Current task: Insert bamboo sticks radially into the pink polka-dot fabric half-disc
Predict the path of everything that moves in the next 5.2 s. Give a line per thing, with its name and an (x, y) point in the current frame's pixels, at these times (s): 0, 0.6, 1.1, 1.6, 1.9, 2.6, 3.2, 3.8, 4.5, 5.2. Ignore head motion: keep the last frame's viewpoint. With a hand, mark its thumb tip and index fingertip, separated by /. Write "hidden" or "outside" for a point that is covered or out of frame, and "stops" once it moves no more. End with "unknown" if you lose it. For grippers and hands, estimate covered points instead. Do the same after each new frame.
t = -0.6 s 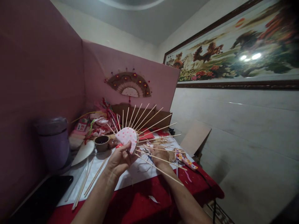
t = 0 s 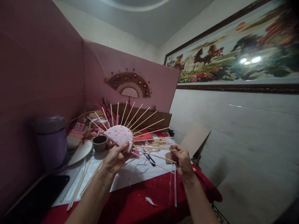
pink polka-dot half-disc fan with bamboo sticks: (120, 136) (120, 137) (121, 137) (124, 138) (123, 137) (124, 137) (125, 136) (130, 139) (131, 142) (129, 142)
thin jute twine: (171, 151) (172, 153) (174, 155) (180, 148) (182, 154) (180, 148) (173, 153) (149, 141) (142, 132) (160, 139)
left hand: (129, 143)/(128, 142) (129, 144)/(128, 141) (132, 144)/(129, 141) (130, 144)/(129, 141) (129, 144)/(129, 142) (132, 145)/(130, 141) (135, 147)/(133, 142) (138, 148)/(137, 144) (138, 149)/(138, 147) (135, 147)/(136, 145)
right hand: (170, 146)/(171, 150) (174, 151)/(174, 155) (173, 155)/(176, 161) (181, 149)/(182, 154) (183, 158)/(187, 166) (183, 149)/(184, 153) (175, 151)/(176, 160) (151, 140)/(146, 137) (144, 128)/(139, 123) (167, 140)/(157, 139)

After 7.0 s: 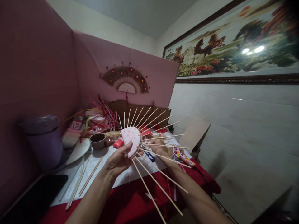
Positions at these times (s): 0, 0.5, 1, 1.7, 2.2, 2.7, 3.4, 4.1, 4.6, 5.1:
pink polka-dot half-disc fan with bamboo sticks: (132, 139) (131, 138) (127, 136) (124, 136) (124, 137) (124, 137) (125, 138) (126, 139) (122, 138) (118, 137)
thin jute twine: hidden hidden hidden (189, 164) (189, 160) (195, 167) (197, 166) (196, 160) (196, 177) (169, 192)
left hand: (133, 144)/(136, 142) (133, 144)/(136, 141) (132, 144)/(134, 140) (131, 142)/(132, 139) (129, 142)/(131, 140) (130, 142)/(132, 142) (132, 143)/(134, 144) (133, 144)/(133, 143) (129, 142)/(130, 142) (126, 141)/(127, 141)

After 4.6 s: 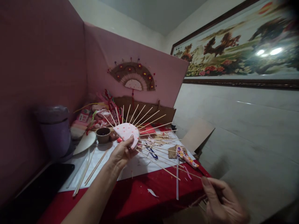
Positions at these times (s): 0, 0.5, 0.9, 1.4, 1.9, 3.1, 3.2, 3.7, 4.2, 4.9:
thin jute twine: (202, 178) (172, 190) (141, 158) (139, 153) (136, 153) (147, 150) (147, 150) (157, 154) (182, 161) (186, 156)
right hand: (204, 181)/(204, 181) (181, 194)/(182, 202) (142, 160)/(144, 150) (139, 152)/(137, 158) (137, 152)/(136, 159) (147, 148)/(145, 152) (147, 148)/(145, 153) (156, 152)/(158, 158) (186, 162)/(184, 165) (189, 156)/(187, 160)

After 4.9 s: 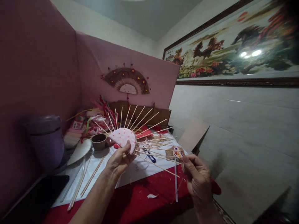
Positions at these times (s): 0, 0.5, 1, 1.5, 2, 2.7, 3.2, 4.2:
thin jute twine: (182, 157) (184, 164) (184, 159) (181, 158) (184, 161) (185, 164) (184, 162) (166, 153)
right hand: (184, 158)/(183, 161) (186, 164)/(184, 168) (186, 160)/(183, 161) (183, 158)/(181, 162) (186, 164)/(185, 167) (187, 169)/(185, 171) (187, 166)/(185, 165) (166, 153)/(167, 159)

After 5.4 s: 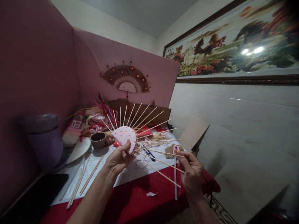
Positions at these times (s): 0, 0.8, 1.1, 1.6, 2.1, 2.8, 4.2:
thin jute twine: (178, 152) (180, 157) (165, 156) (136, 162) (143, 172) (179, 169) (129, 174)
left hand: (131, 142)/(133, 141) (130, 142)/(133, 142) (129, 142)/(132, 141) (131, 141)/(131, 140) (129, 141)/(129, 140) (128, 141)/(129, 139) (128, 140)/(127, 144)
right hand: (180, 154)/(178, 156) (181, 157)/(181, 162) (165, 156)/(164, 156) (135, 163)/(133, 162) (144, 176)/(141, 183) (179, 170)/(179, 180) (132, 183)/(128, 185)

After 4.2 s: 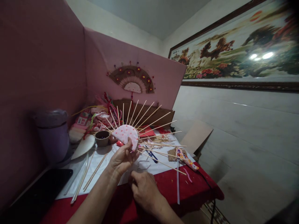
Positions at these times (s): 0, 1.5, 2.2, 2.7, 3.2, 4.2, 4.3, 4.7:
pink polka-dot half-disc fan with bamboo sticks: (127, 135) (127, 135) (134, 140) (133, 137) (132, 137) (131, 138) (130, 138) (128, 137)
thin jute twine: (132, 174) (182, 163) (172, 149) (162, 157) (158, 156) (149, 155) (153, 156) (177, 165)
left hand: (133, 140)/(131, 143) (133, 142)/(133, 140) (138, 145)/(141, 146) (137, 142)/(139, 143) (136, 143)/(138, 143) (137, 144)/(138, 145) stops
right hand: (135, 183)/(131, 184) (182, 164)/(181, 168) (174, 148)/(174, 148) (163, 157)/(161, 158) unknown

